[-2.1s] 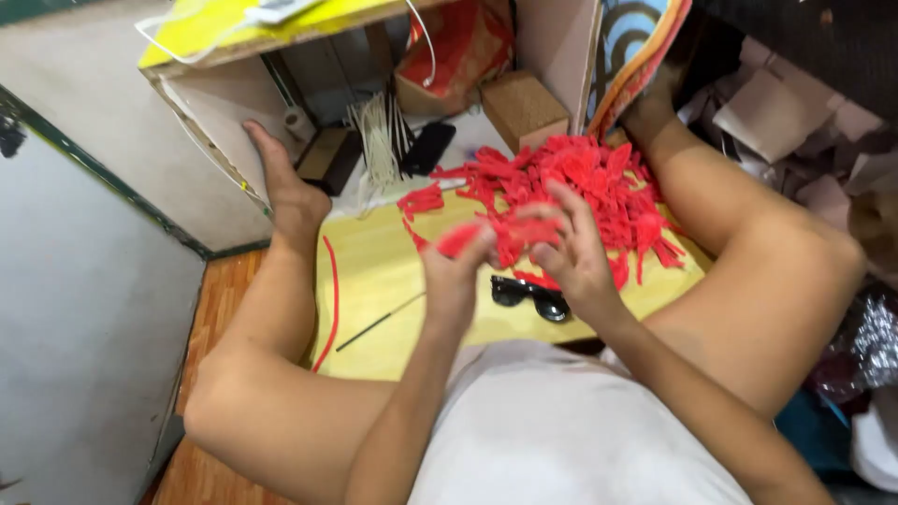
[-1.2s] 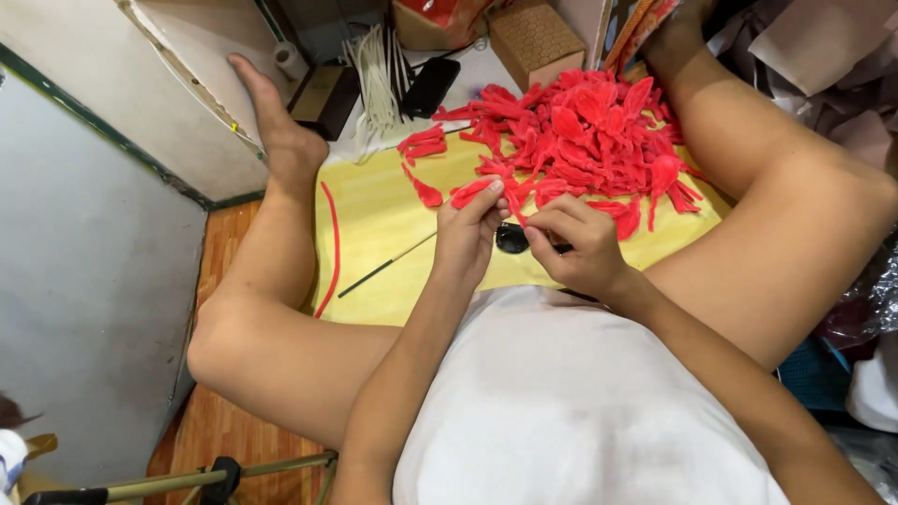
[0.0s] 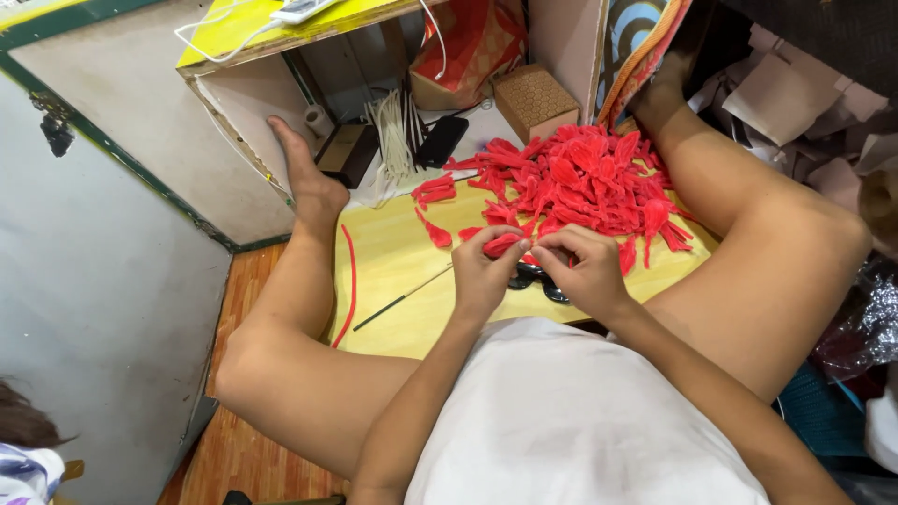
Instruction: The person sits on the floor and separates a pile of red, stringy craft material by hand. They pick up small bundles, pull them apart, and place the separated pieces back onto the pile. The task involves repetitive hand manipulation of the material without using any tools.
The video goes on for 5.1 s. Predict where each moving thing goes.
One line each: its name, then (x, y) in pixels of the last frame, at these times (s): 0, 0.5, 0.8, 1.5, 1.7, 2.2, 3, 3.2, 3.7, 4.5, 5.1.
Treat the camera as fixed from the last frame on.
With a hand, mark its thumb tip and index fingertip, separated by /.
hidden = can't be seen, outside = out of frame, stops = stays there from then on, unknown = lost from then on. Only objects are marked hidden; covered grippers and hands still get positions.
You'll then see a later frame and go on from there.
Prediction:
red pipe-cleaner petal: (504, 244) (507, 252) (522, 254) (518, 252) (516, 251) (525, 240) (528, 248) (528, 239) (526, 240) (515, 230) (540, 237)
left hand: (529, 244)/(522, 230) (536, 250)/(530, 240) (539, 250)/(539, 245) (548, 255)/(532, 257) (541, 248)/(521, 259) (509, 231)/(514, 232) (514, 234)/(522, 233) (511, 228)/(522, 224) (509, 227)/(514, 225) (555, 252)/(548, 243) (561, 269)/(556, 268)
right hand: (535, 249)/(536, 248) (536, 257)/(545, 229) (542, 263)/(542, 252) (525, 276)/(534, 299) (525, 276)/(535, 301) (530, 260)/(541, 251) (548, 245)/(540, 246) (550, 238)/(540, 237) (550, 242)/(537, 240) (551, 245)/(543, 249) (559, 243)/(554, 244)

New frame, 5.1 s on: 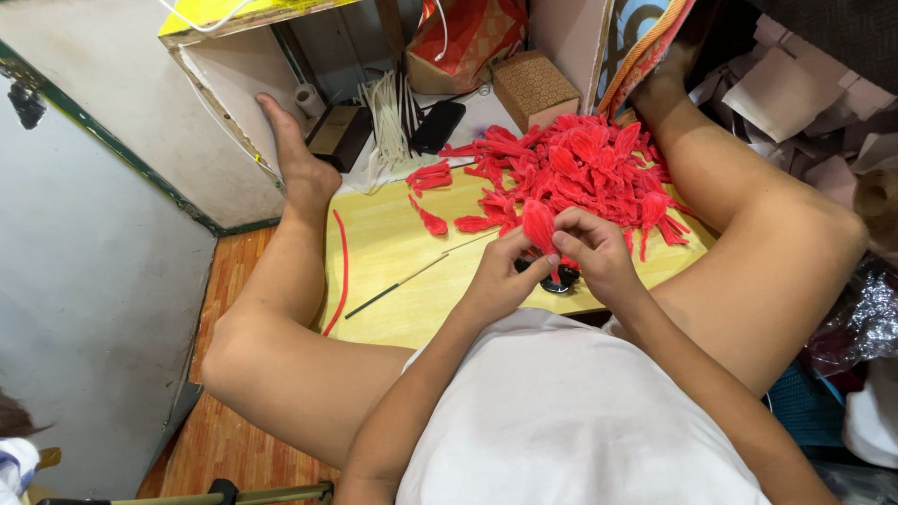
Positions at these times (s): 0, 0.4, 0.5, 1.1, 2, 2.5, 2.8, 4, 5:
red pipe-cleaner petal: (539, 224) (554, 228) (556, 227) (548, 224) (519, 208) (532, 221) (529, 226) (527, 225) (514, 222)
left hand: (560, 257)/(555, 256) (566, 253)/(562, 266) (567, 254)/(563, 268) (563, 250)/(555, 265) (529, 229)/(530, 236) (529, 222)/(528, 217) (513, 223)/(516, 230) (504, 218)/(510, 237) (497, 209)/(503, 213)
right hand: (558, 231)/(553, 232) (567, 231)/(554, 236) (570, 230)/(559, 236) (570, 225)/(560, 230) (539, 245)/(533, 256) (544, 242)/(537, 241) (545, 234)/(538, 236) (546, 231)/(541, 236) (539, 232)/(531, 228)

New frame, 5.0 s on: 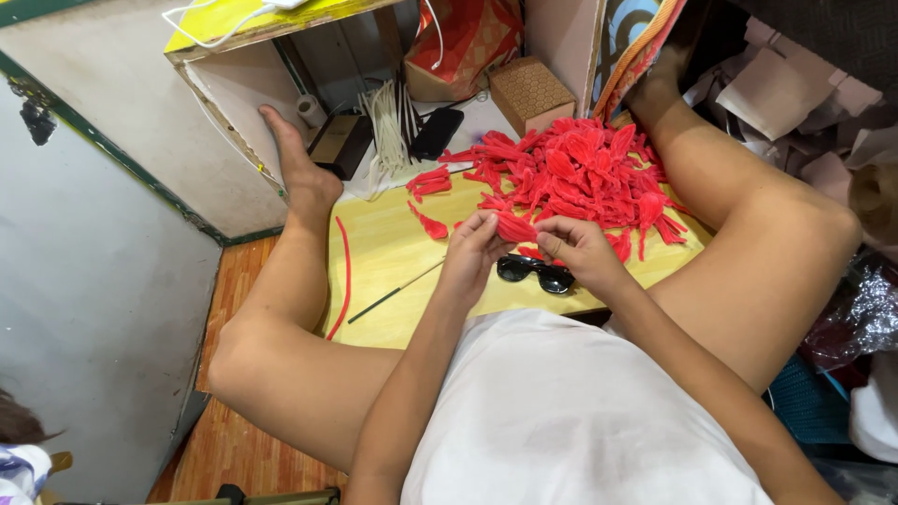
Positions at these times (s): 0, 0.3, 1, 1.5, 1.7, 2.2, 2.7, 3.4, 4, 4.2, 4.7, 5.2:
red pipe-cleaner petal: (514, 227) (484, 224) (478, 219) (489, 209) (491, 206) (490, 206) (506, 207) (510, 209) (524, 218) (519, 221) (563, 190) hidden
left hand: (497, 215)/(503, 218) (463, 212)/(470, 218) (456, 206)/(467, 212) (519, 227)/(511, 214) (520, 225)/(513, 214) (514, 222)/(511, 214) (518, 233)/(512, 232) (520, 234)/(511, 240) (524, 240)/(515, 243) (518, 240)/(508, 242) (438, 231)/(431, 226) (430, 214)/(431, 207)
right hand: (539, 236)/(530, 233) (527, 240)/(513, 233) (506, 235)/(504, 235) (515, 228)/(509, 230) (514, 229)/(508, 231) (517, 224)/(511, 214) (519, 217)/(513, 222) (520, 219)/(520, 219) (528, 213)/(529, 224) (525, 213)/(521, 222) (583, 177)/(579, 175) (531, 181)/(542, 183)

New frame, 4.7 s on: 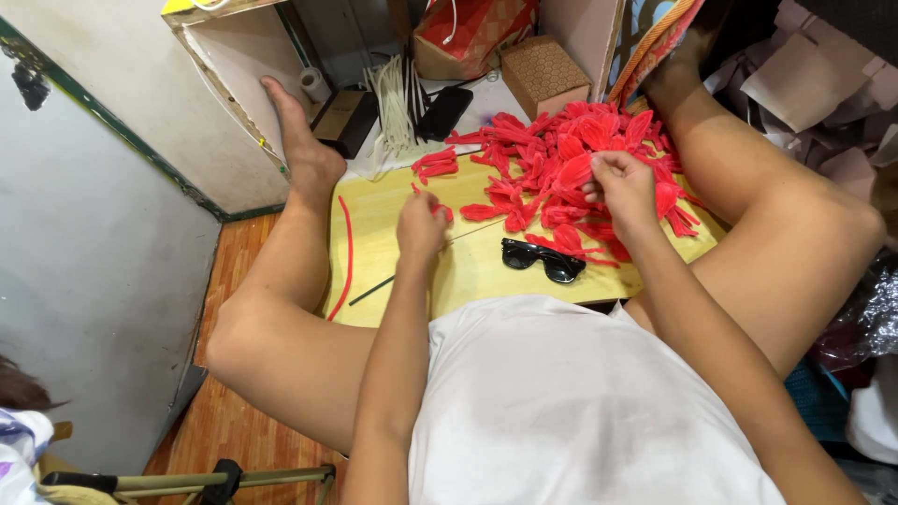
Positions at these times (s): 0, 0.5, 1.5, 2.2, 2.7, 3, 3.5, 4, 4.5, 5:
red pipe-cleaner bundle with twisted stems: (435, 164) (446, 172) (507, 182) (422, 164) (521, 199) (494, 190) (514, 189) (528, 195) (521, 189) (451, 168)
left hand: (443, 211)/(435, 205) (435, 193)/(436, 186) (507, 197)/(511, 181) (442, 181)/(433, 171) (530, 223)/(524, 209) (510, 199)/(509, 186) (528, 205)/(536, 203) (524, 201)/(527, 202) (516, 205)/(515, 201) (463, 183)/(459, 183)
right hand: (595, 160)/(592, 157) (542, 162)/(552, 165) (526, 206)/(525, 195) (532, 222)/(534, 222) (612, 149)/(616, 152) (517, 221)/(510, 216) (537, 208)/(540, 206) (521, 230)/(526, 229) (524, 232)/(528, 230) (512, 250)/(526, 254)

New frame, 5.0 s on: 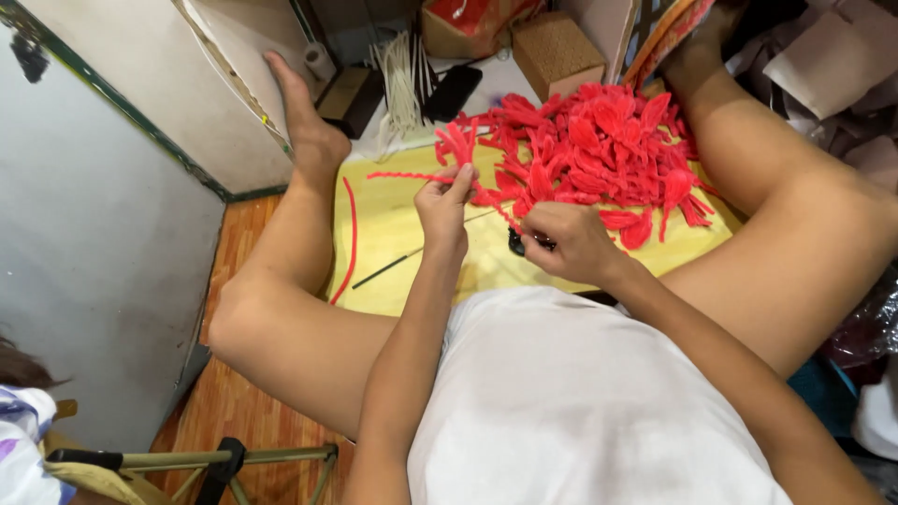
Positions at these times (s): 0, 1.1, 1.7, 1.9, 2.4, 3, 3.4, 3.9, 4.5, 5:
red pipe-cleaner bundle with twisted stems: (460, 149) (514, 171) (541, 174) (542, 174) (535, 171) (509, 157) (526, 170) (539, 179) stops
left hand: (471, 166)/(467, 166) (509, 187)/(504, 181) (523, 179)/(540, 197) (520, 183)/(527, 194) (511, 178)/(520, 189) (489, 171)/(498, 176) (502, 178)/(509, 184) (517, 185)/(519, 180) (514, 186)/(522, 191) (515, 183)/(525, 192)
right hand: (520, 236)/(533, 240) (595, 161)/(601, 162) (564, 176)/(574, 180) (555, 186)/(566, 181) (560, 179)/(568, 181) (542, 195)/(543, 204) (564, 177)/(563, 183) (570, 177)/(570, 178) (562, 180)/(568, 177) (564, 186)/(561, 202)

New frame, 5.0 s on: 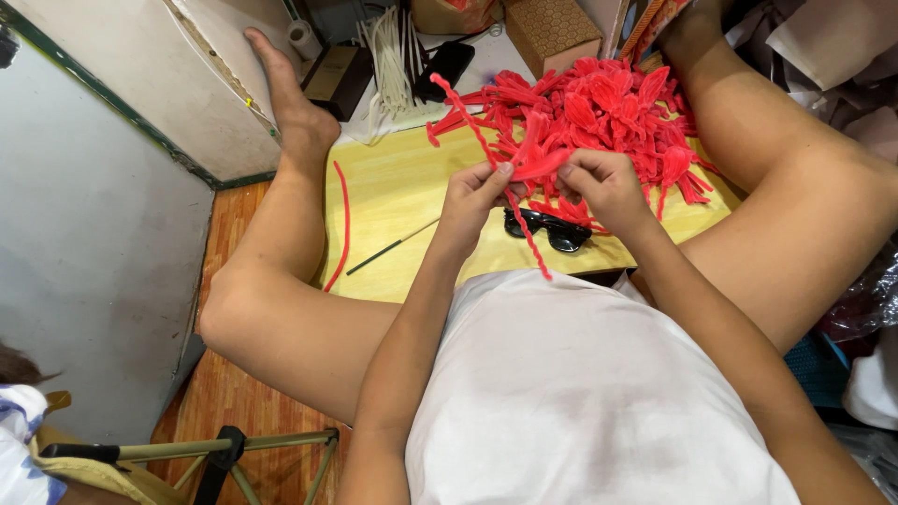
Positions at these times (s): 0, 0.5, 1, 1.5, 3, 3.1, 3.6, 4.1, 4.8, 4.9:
red pipe-cleaner bundle with twisted stems: (535, 160) (536, 166) (541, 156) (526, 153) (510, 147) stops
left hand: (511, 165)/(521, 174) (514, 172)/(518, 190) (519, 174)/(523, 174) (505, 168)/(505, 169) (495, 161)/(499, 181) stops
right hand: (562, 167)/(559, 184) (577, 154)/(569, 165) (563, 162)/(570, 146) (552, 170)/(558, 165) (534, 182)/(539, 184) (533, 184)/(542, 187) (530, 189)/(543, 189) (532, 191)/(545, 187) (539, 190)/(541, 199) (520, 203)/(525, 209)

